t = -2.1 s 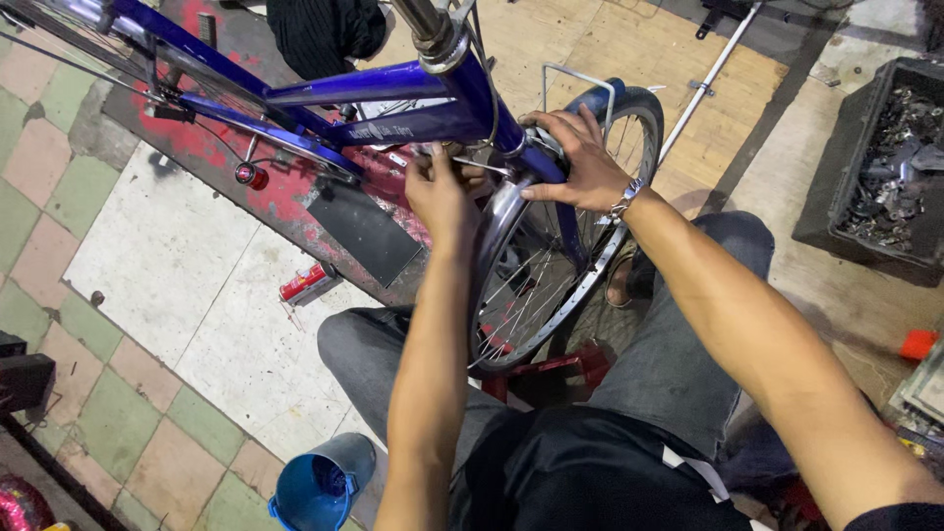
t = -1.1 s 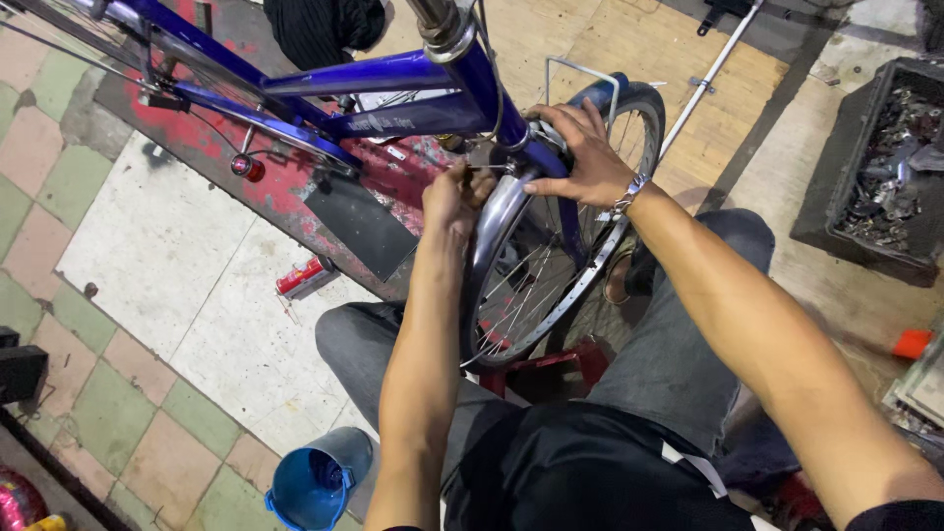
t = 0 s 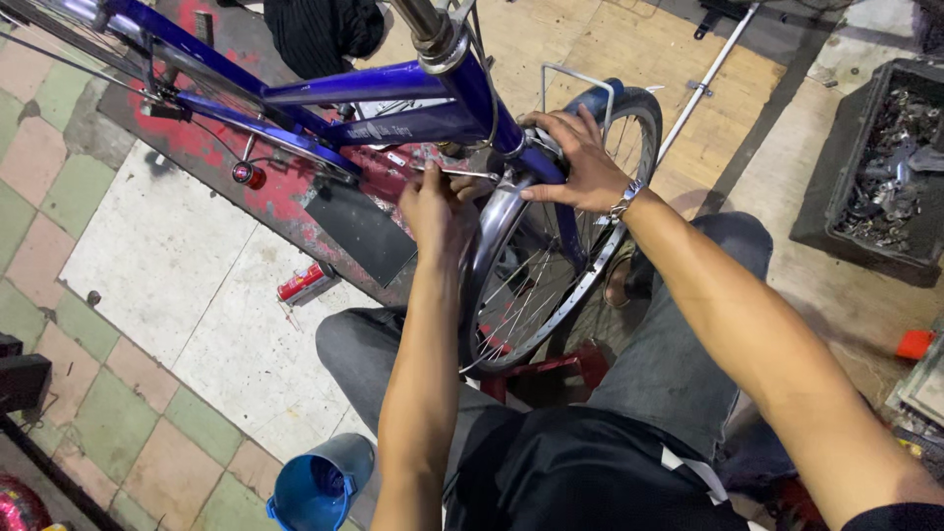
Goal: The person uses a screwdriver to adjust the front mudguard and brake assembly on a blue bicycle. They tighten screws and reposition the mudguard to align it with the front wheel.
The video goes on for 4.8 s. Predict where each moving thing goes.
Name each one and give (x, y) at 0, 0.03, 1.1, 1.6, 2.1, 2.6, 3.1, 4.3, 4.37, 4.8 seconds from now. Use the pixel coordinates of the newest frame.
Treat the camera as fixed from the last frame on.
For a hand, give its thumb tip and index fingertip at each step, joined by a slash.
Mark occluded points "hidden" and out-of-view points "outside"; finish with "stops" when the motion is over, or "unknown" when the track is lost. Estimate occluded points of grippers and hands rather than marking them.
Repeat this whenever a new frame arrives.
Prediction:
small metal wrench: (456, 173) (456, 174) (459, 177) (483, 162) (458, 167) (466, 164) (476, 169) (508, 180) (510, 180) (455, 196)
shiny front mudguard: (499, 215) (498, 216) (494, 219) (512, 215) (497, 218) (500, 218) (504, 216) (522, 208) (523, 208) (496, 214)
left hand: (432, 162)/(439, 171) (431, 161)/(437, 169) (434, 166)/(444, 174) (478, 160)/(467, 152) (440, 156)/(436, 159) (447, 150)/(447, 150) (477, 160)/(466, 156) (517, 185)/(506, 167) (509, 179)/(498, 162) (438, 166)/(452, 174)

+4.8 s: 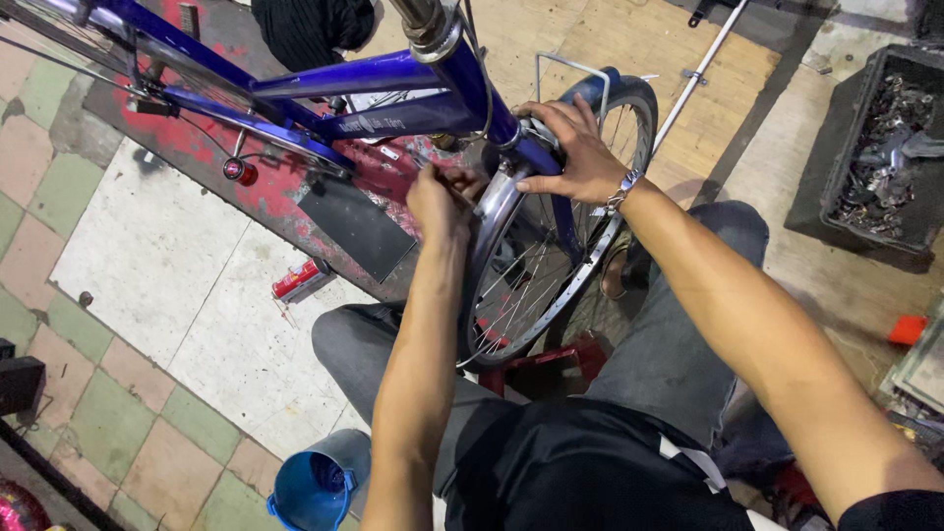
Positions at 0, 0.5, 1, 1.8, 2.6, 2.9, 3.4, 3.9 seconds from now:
small metal wrench: (451, 189) (490, 177) (505, 168) (502, 183) stops
shiny front mudguard: (494, 207) (512, 207) (518, 185) (516, 191) stops
left hand: (434, 158)/(449, 166) (512, 174)/(492, 158) (508, 170)/(498, 169) (503, 186)/(492, 159) (497, 187)/(490, 167) (501, 181)/(489, 164) stops

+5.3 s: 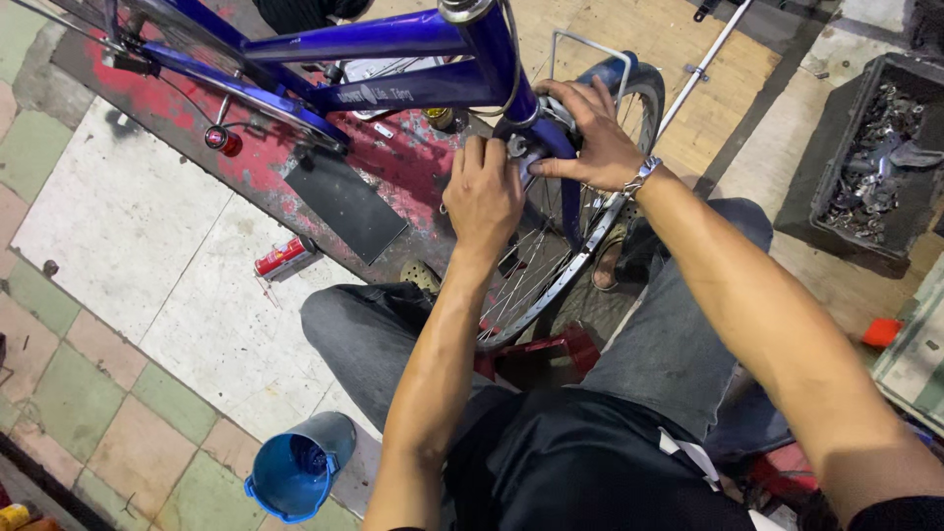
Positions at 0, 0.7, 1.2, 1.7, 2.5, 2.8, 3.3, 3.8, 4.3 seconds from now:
small metal wrench: hidden (487, 139) (497, 128) (503, 130) (506, 139) (493, 133) (511, 136) (435, 191) (386, 303)
shiny front mudguard: (527, 167) (517, 205) (517, 194) (521, 196) (520, 197) (515, 191) (524, 182) (501, 204) (501, 204)
left hand: (509, 158)/(500, 150) (511, 142)/(504, 146) (529, 129)/(526, 135) (543, 129)/(525, 138) (537, 130)/(522, 146) (531, 126)/(523, 140) (533, 135)/(523, 134) (458, 193)/(462, 175) (376, 287)/(391, 266)
right hand: (534, 179)/(542, 85) (551, 189)/(551, 174) (550, 165)/(541, 157) (552, 156)/(544, 157) (550, 148)/(544, 148) (548, 147)/(543, 150) (553, 149)/(551, 147) (575, 211)/(570, 204) (415, 354)/(419, 301)

